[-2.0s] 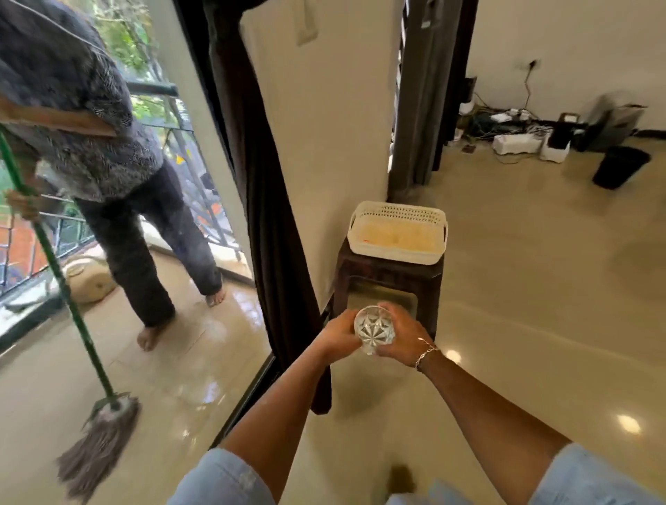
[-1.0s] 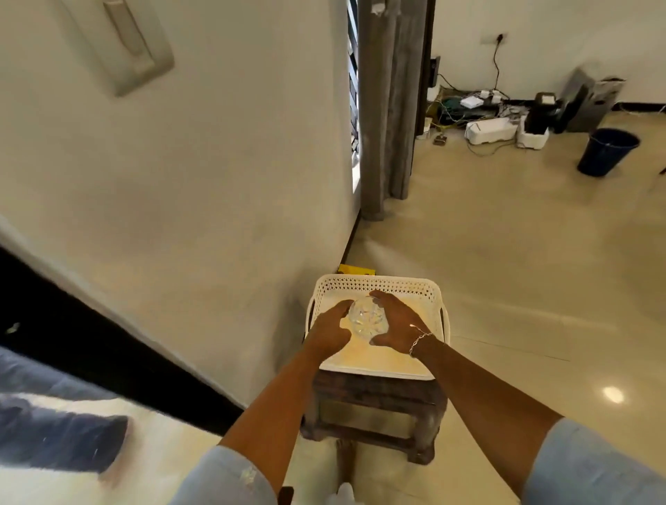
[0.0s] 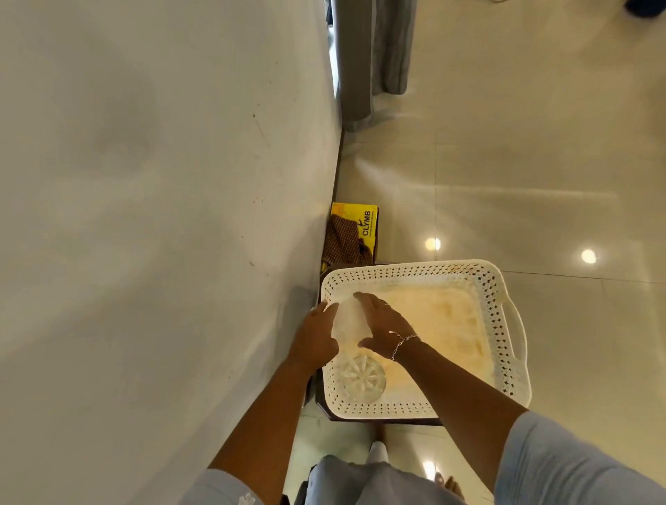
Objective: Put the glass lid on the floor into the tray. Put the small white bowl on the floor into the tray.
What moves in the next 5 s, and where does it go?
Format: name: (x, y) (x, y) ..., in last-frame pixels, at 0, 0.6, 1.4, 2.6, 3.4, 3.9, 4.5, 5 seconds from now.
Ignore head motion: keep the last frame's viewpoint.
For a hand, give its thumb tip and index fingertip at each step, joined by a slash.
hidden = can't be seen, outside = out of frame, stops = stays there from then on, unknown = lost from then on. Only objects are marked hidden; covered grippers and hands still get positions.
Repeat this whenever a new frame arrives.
clear cut-glass lid: (350, 319) (353, 323) (388, 369) hidden hidden hidden hidden hidden
left hand: (342, 333)/(340, 301) (336, 339)/(332, 301) (410, 406)/(357, 367) unknown
right hand: (357, 343)/(355, 289) (369, 341)/(354, 291) (422, 383)/(414, 320) outside unknown

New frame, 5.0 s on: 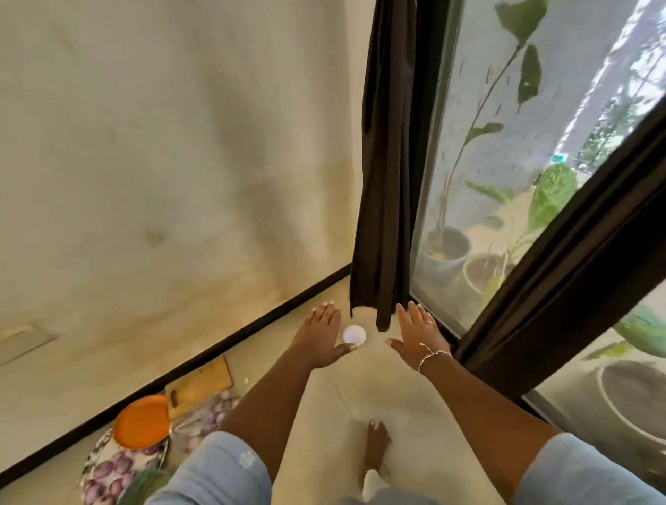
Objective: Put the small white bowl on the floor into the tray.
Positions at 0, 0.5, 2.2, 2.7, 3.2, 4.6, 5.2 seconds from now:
small white bowl: (354, 335) (354, 335) hidden (325, 320) (322, 301) outside hidden
left hand: (354, 340)/(337, 303) (338, 276)/(331, 247) unknown
right hand: (387, 334)/(400, 298) (374, 275)/(379, 248) unknown

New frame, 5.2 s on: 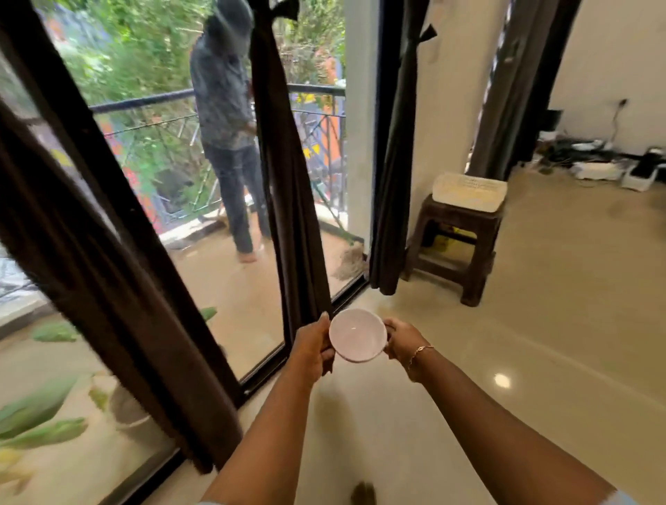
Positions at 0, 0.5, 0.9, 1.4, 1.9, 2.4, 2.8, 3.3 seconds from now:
small white bowl: (357, 335) (395, 241) (419, 213) (462, 180) (469, 163) (469, 163) (467, 175) (468, 184)
left hand: (330, 316)/(338, 328) (375, 222)/(381, 233) (405, 195)/(406, 208) (446, 163)/(452, 175) (458, 147)/(458, 157) (458, 147)/(458, 158) (459, 159)/(457, 169) (461, 178)/(463, 173)
right hand: (395, 350)/(377, 328) (414, 256)/(409, 241) (439, 225)/(430, 215) (468, 193)/(471, 184) (475, 173)/(478, 167) (477, 173)/(475, 171) (476, 184)/(474, 184) (476, 194)/(474, 195)

